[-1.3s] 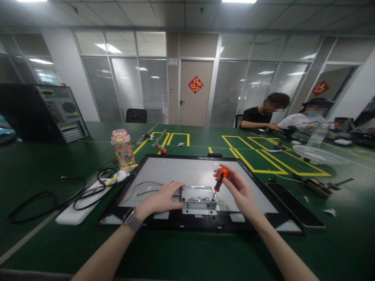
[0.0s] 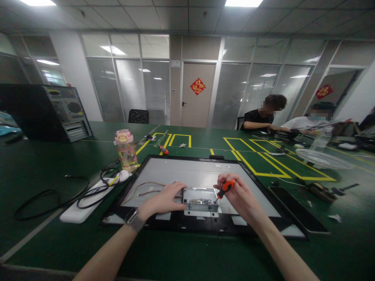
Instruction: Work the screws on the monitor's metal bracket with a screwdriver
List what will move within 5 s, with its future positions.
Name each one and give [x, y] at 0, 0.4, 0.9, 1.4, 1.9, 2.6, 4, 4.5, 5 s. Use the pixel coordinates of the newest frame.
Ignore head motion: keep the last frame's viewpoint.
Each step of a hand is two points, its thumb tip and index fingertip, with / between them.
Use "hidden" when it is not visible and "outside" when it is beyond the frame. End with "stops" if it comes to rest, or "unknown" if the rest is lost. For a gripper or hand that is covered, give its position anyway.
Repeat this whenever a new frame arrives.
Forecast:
right hand: [225, 189]/[220, 189] [227, 184]/[221, 187] [223, 190]/[219, 190] [221, 192]/[215, 189] [222, 189]/[212, 181] [218, 192]/[215, 184] [211, 194]/[212, 176] stops

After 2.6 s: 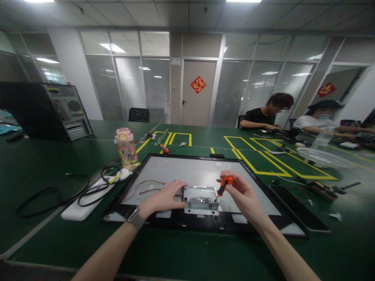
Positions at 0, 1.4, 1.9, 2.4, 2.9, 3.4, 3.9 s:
right hand: [219, 191]/[215, 182] [211, 192]/[212, 174] [212, 192]/[212, 173] [210, 194]/[211, 174] [211, 193]/[212, 173] [212, 194]/[212, 173] [216, 190]/[215, 173]

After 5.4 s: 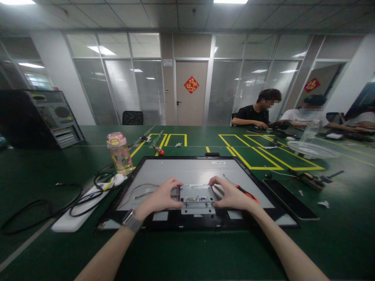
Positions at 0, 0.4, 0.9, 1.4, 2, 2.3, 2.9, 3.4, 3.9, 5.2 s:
orange and black screwdriver: [244, 191] [244, 191] [243, 191] [241, 166] [226, 178] [225, 178] [216, 180] stops
left hand: [171, 211]/[175, 193] [171, 211]/[175, 194] [172, 212]/[175, 194] [173, 213]/[175, 190] [191, 213]/[195, 216] [192, 215]/[196, 216] [180, 194]/[183, 198] [175, 195]/[180, 193] stops
right hand: [207, 210]/[201, 193] [206, 211]/[201, 194] [237, 204]/[241, 202] [235, 169]/[233, 166] [218, 179]/[218, 169] [216, 181]/[216, 171] [202, 187]/[203, 176] [214, 178]/[208, 178] [214, 179]/[209, 179] [211, 180]/[206, 175]

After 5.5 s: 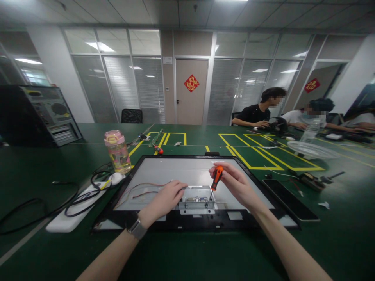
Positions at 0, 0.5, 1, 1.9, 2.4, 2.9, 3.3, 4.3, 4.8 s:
left hand: [174, 196]/[179, 193] [174, 196]/[179, 194] [173, 214]/[175, 191] stops
right hand: [215, 177]/[207, 171] [212, 181]/[207, 177] [211, 179]/[206, 174] [207, 184]/[203, 173] [208, 182]/[201, 171] [209, 184]/[205, 178] [211, 180]/[204, 174] stops

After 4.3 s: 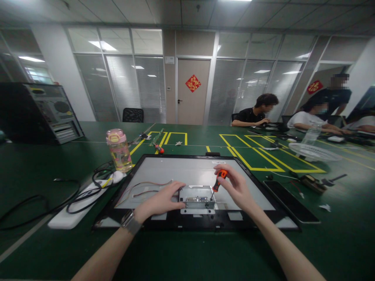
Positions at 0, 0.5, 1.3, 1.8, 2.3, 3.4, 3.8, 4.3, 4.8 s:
orange and black screwdriver: [220, 180] [220, 179] [217, 179] [217, 178] [217, 177] [234, 182] [237, 185] stops
left hand: [174, 212]/[178, 192] [174, 212]/[177, 192] [174, 213]/[178, 192] [174, 212]/[177, 192] [174, 212]/[177, 192] [173, 212]/[175, 189] [172, 211]/[174, 185] [173, 210]/[175, 188] [172, 212]/[176, 192]
right hand: [210, 183]/[206, 176] [209, 182]/[206, 175] [209, 183]/[204, 171] [208, 185]/[203, 171] [206, 186]/[204, 170] [217, 188]/[213, 177] [205, 213]/[197, 189] [205, 212]/[200, 194] [227, 191]/[226, 180]

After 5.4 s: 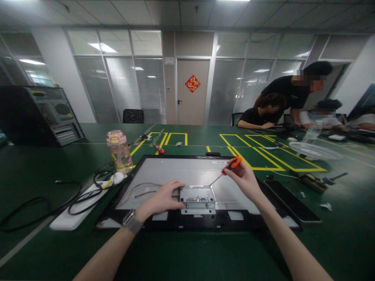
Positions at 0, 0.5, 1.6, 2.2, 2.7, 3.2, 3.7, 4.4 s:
orange and black screwdriver: [232, 165] [218, 176] [217, 176] [220, 182] stops
right hand: [216, 174]/[220, 169] [205, 183]/[207, 180] [203, 185]/[205, 181] [215, 181]/[209, 179] [216, 177]/[209, 175] [215, 180]/[211, 181] [215, 179]/[210, 178] [211, 181]/[208, 177]

